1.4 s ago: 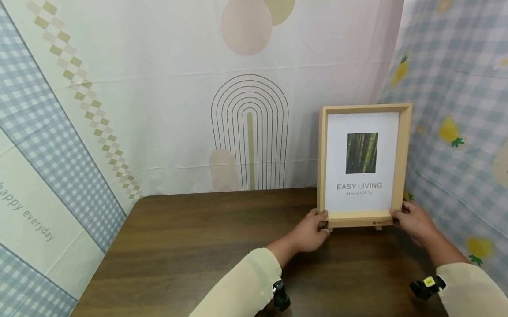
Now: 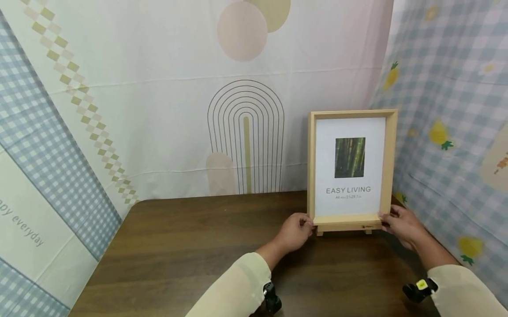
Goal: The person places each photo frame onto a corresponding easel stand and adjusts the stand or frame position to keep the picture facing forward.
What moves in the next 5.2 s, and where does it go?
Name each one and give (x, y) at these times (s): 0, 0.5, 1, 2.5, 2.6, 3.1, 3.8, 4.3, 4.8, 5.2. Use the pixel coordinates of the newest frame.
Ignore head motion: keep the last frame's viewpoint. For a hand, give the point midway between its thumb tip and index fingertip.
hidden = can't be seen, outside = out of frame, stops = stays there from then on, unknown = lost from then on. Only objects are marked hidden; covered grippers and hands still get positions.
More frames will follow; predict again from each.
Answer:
wooden photo frame with forest print: (350, 167) (351, 167) (348, 168) (339, 169) (338, 169) (334, 170) (330, 171) (324, 172) (320, 172) (316, 173)
small wooden easel stand: (348, 227) (348, 228) (347, 229) (338, 231) (338, 231) (334, 232) (328, 234) (324, 234) (320, 235) (315, 235)
left hand: (313, 224) (314, 217) (311, 218) (301, 221) (301, 221) (297, 222) (291, 223) (287, 224) (282, 224) (278, 224)
right hand: (384, 208) (384, 208) (382, 209) (371, 212) (372, 212) (367, 213) (362, 215) (357, 215) (353, 216) (349, 216)

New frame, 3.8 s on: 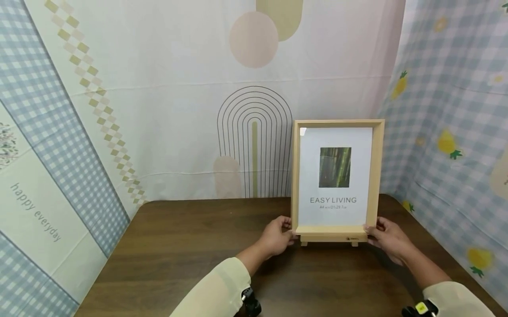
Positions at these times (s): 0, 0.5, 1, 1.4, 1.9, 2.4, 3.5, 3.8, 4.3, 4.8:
wooden photo frame with forest print: (336, 177) (331, 177) (326, 178) (322, 178) (318, 178) (314, 178) (304, 179) (302, 179) (297, 179) (292, 179)
small wooden easel stand: (333, 240) (329, 240) (325, 240) (321, 240) (317, 240) (312, 241) (304, 242) (301, 241) (297, 242) (292, 243)
left hand: (297, 228) (292, 228) (288, 228) (284, 228) (280, 229) (275, 229) (267, 230) (264, 230) (260, 230) (255, 231)
right hand: (368, 222) (363, 222) (359, 222) (354, 222) (350, 223) (346, 223) (337, 224) (334, 224) (330, 224) (325, 224)

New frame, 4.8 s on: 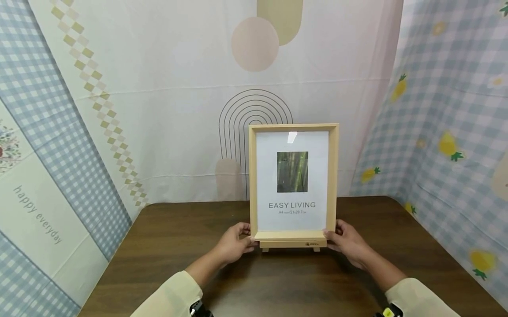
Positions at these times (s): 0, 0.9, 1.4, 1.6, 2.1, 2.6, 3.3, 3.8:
wooden photo frame with forest print: (293, 181) (284, 182) (280, 182) (280, 182) (275, 183) (272, 183) (266, 183) (263, 183)
small wooden easel stand: (293, 245) (284, 245) (280, 246) (280, 246) (276, 246) (273, 246) (268, 247) (265, 247)
left hand: (256, 233) (247, 234) (242, 234) (242, 235) (238, 235) (235, 235) (230, 236) (227, 236)
right hand: (327, 226) (318, 227) (313, 227) (313, 227) (310, 227) (306, 228) (301, 228) (299, 229)

